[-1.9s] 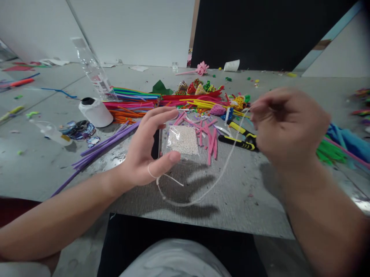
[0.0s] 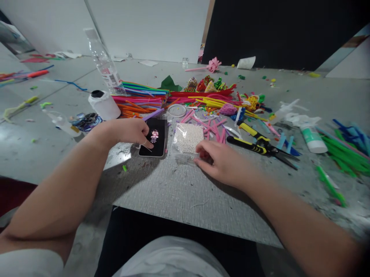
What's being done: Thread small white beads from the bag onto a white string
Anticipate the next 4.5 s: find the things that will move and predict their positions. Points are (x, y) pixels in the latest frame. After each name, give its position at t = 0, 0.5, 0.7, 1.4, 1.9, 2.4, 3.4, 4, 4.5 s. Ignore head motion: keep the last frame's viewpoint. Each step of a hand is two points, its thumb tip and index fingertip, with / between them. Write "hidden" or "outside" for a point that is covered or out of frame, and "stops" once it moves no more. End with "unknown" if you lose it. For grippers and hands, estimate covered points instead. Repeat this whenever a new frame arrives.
white string: (147, 147) (150, 156) (152, 162) (164, 195) (174, 169) (168, 161) (180, 169) (177, 167) (175, 172)
left hand: (152, 147)/(138, 141) (154, 144)/(139, 141) (153, 145)/(142, 140) (197, 207)/(203, 211) (200, 167)/(197, 165) (185, 160)/(180, 151) (201, 150)/(193, 159) (199, 152)/(195, 163) (203, 155)/(205, 174)
right hand: (197, 160)/(200, 158) (199, 160)/(195, 162) (199, 161)/(195, 162) (200, 160)/(198, 164) (198, 160)/(197, 162) (208, 142)/(207, 146) (206, 146)/(204, 146) (211, 155)/(209, 155) (207, 156)/(201, 160)

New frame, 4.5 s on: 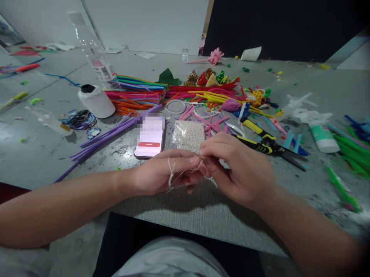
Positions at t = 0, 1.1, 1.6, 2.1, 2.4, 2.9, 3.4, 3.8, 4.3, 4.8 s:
white string: (172, 177) (179, 176) (190, 179) (176, 171) (178, 185) (182, 189) (183, 186) (183, 189) (182, 191) (181, 188)
left hand: (204, 159)/(205, 179) (207, 159)/(198, 173) (211, 161)/(203, 162) (196, 152)/(192, 159) (196, 163)/(195, 167) (196, 164)/(195, 171) (192, 160)/(196, 164) (195, 165)/(198, 163) (197, 166)/(203, 166) (197, 163)/(197, 167)
right hand: (208, 159)/(200, 164) (210, 150)/(203, 155) (207, 148)/(201, 147) (210, 142)/(210, 144) (205, 154)/(201, 153) (202, 154)/(195, 155) (196, 155)/(193, 152) (197, 158)/(198, 156) (202, 163)/(199, 156) (198, 159)/(201, 158)

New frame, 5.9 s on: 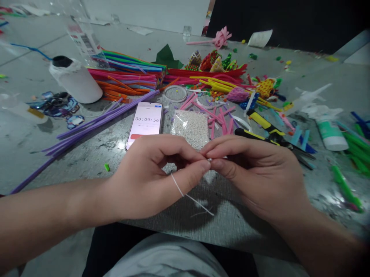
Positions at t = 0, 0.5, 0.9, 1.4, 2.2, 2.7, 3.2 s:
right hand: (205, 162)/(208, 160) (205, 161)/(210, 158) (210, 158)/(211, 154) (204, 160)/(209, 156) (206, 159)/(205, 157) (212, 163)/(209, 164) (212, 163)/(212, 170)

